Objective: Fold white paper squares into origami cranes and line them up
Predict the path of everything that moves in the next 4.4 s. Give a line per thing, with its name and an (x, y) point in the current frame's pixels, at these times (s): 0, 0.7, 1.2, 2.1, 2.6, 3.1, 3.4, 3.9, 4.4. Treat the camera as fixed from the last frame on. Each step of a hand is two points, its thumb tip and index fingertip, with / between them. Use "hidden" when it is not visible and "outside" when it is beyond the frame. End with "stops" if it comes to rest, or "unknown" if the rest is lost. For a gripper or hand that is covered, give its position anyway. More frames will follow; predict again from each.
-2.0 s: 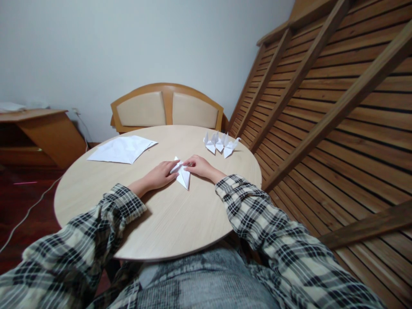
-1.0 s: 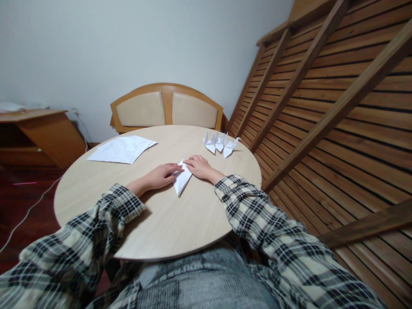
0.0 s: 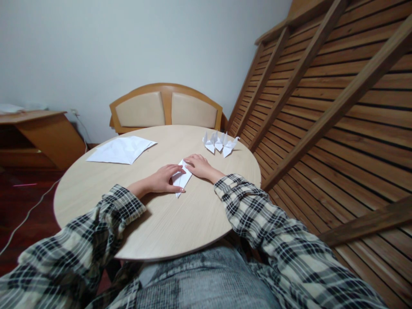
partly folded white paper crane: (183, 178) (180, 165) (178, 166) (181, 164) stops
left hand: (184, 192)/(186, 174) (169, 172)/(174, 171) (175, 173)/(172, 171) (177, 165)/(177, 164) (179, 163)/(178, 157) (179, 163)/(179, 158) (179, 163)/(179, 158) (180, 163)/(182, 163) (179, 161)/(178, 161)
right hand: (186, 166)/(183, 161) (190, 165)/(187, 162) (184, 169)/(182, 168) (185, 164)/(184, 164) (182, 158)/(184, 159) (182, 157)/(182, 157) (184, 158)/(182, 158) (183, 161)/(182, 161) (182, 164)/(181, 161)

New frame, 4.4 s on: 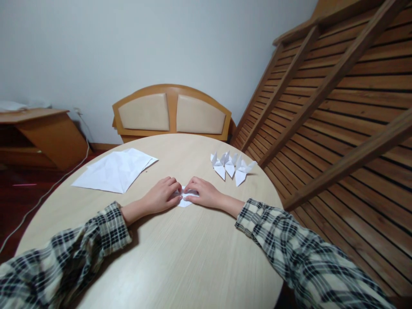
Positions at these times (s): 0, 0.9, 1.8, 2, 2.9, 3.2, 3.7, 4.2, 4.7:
partly folded white paper crane: (184, 197) (184, 197) (183, 197) (183, 196) (184, 193) (185, 191) (183, 190) (180, 183) (181, 185)
left hand: (181, 197)/(180, 193) (183, 198)/(176, 194) (181, 200)/(176, 195) (181, 199)/(176, 195) (182, 196)/(178, 189) (182, 195)/(175, 190) (180, 192)/(177, 184) (174, 186)/(175, 186) (173, 189)/(176, 188)
right hand: (185, 199)/(184, 193) (189, 195)/(187, 192) (186, 199)/(187, 192) (186, 199)/(187, 192) (185, 197)/(189, 188) (188, 182)/(191, 189) (185, 184)/(188, 188) (186, 184)/(185, 184) (187, 189)/(184, 189)

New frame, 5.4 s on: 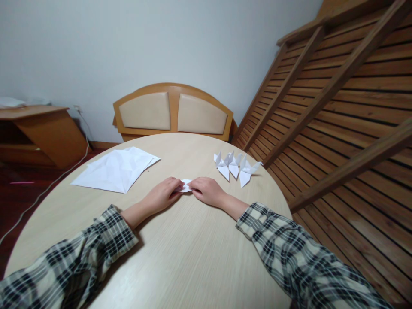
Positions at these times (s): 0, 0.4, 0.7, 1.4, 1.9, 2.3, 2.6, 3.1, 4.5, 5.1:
right hand: (192, 191)/(189, 191) (190, 193)/(189, 192) (191, 191)/(188, 190) (191, 187)/(192, 188) (191, 185)/(191, 180) (190, 185)/(189, 180) (191, 185)/(189, 179) (194, 184)/(188, 184) (191, 188)/(194, 187) (191, 186)/(193, 185)

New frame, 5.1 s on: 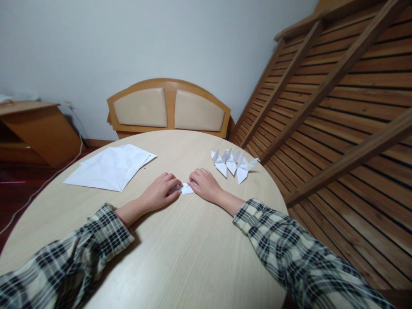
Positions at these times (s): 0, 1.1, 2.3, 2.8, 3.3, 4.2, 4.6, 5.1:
right hand: (188, 183)/(190, 183) (188, 185)/(188, 186) (187, 186)/(187, 186) (188, 189)/(187, 191) stops

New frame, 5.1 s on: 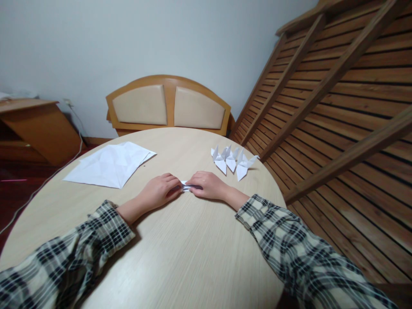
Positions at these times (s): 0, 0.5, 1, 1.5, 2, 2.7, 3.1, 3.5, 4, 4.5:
partly folded white paper crane: (185, 186) (185, 187) (183, 186) (173, 171) (176, 176) (177, 183) stops
left hand: (181, 191)/(180, 189) (181, 188)/(182, 185) (178, 185)/(176, 188) (172, 171)/(173, 175) (176, 174)/(178, 177) (180, 181)/(182, 185) (180, 180)/(180, 183) (183, 182)/(183, 183) (185, 187)/(184, 187) (185, 185)/(184, 185)
right hand: (190, 189)/(186, 187) (189, 186)/(185, 186) (186, 184)/(182, 181) (190, 184)/(181, 178) (185, 189)/(176, 179) (188, 187)/(179, 181) (187, 185)/(179, 183) (187, 185)/(181, 185) stops

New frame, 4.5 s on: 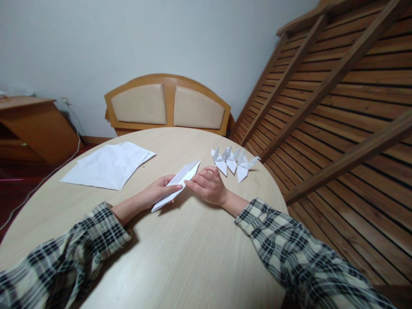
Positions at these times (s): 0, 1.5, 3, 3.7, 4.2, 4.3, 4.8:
left hand: (185, 187)/(184, 186) (184, 185)/(178, 192) (187, 181)/(186, 183) (188, 175)/(193, 191) (188, 175)/(185, 188) (186, 173)/(182, 187) (184, 171)/(180, 186)
right hand: (191, 185)/(183, 185) (200, 169)/(196, 166) (180, 179)/(184, 189) (183, 180)/(186, 191) (180, 181)/(181, 192) stops

